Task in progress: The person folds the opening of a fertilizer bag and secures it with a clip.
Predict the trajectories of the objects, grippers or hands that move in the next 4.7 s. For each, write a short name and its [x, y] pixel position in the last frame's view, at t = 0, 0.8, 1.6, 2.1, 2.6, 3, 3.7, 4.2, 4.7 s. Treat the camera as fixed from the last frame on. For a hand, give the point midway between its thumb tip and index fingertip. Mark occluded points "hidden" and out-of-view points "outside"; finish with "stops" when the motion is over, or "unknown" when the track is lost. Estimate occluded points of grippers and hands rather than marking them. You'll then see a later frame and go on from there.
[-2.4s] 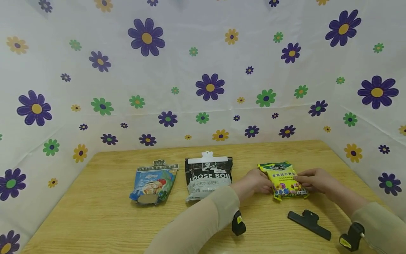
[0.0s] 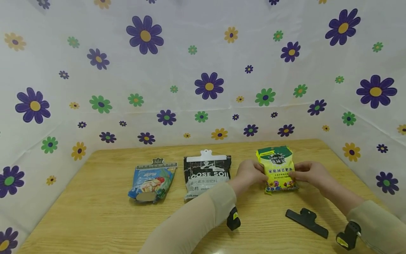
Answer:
left hand: [257, 173] [256, 172] [255, 171] [256, 171] [257, 171] [257, 171] [256, 168] [256, 166] [256, 162]

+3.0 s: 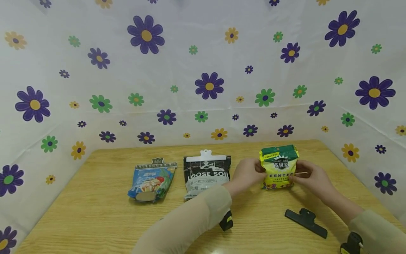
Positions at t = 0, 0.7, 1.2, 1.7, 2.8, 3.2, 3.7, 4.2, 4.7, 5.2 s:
left hand: [256, 171] [256, 168] [255, 166] [256, 162] [255, 154] [255, 151] [253, 152] [255, 154] [255, 155] [258, 158]
right hand: [277, 168] [278, 167] [279, 163] [280, 162] [285, 152] [286, 150] [286, 151] [286, 152] [284, 151] [283, 152]

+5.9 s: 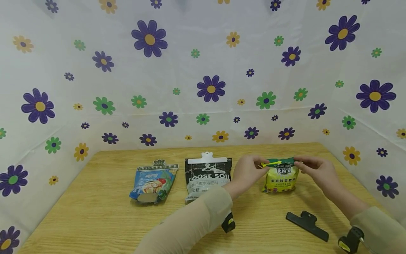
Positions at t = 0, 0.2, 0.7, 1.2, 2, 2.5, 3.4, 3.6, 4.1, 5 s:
right hand: [282, 158] [281, 160] [280, 161] [282, 162] [281, 163] [281, 165] stops

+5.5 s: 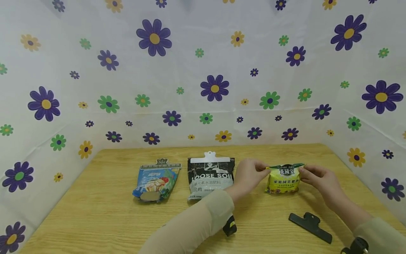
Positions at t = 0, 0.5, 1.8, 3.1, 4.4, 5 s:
right hand: [288, 165] [289, 168] [290, 183] [294, 195] [292, 205] [293, 208]

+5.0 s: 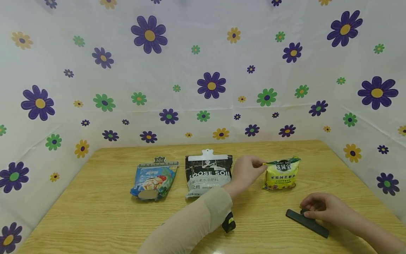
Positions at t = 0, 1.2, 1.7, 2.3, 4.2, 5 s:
black bag clip: [307, 222] [306, 219] [304, 218] [304, 216] [300, 201] [298, 194]
right hand: [290, 204] [291, 206] [290, 203] [288, 199] [282, 187] [281, 182]

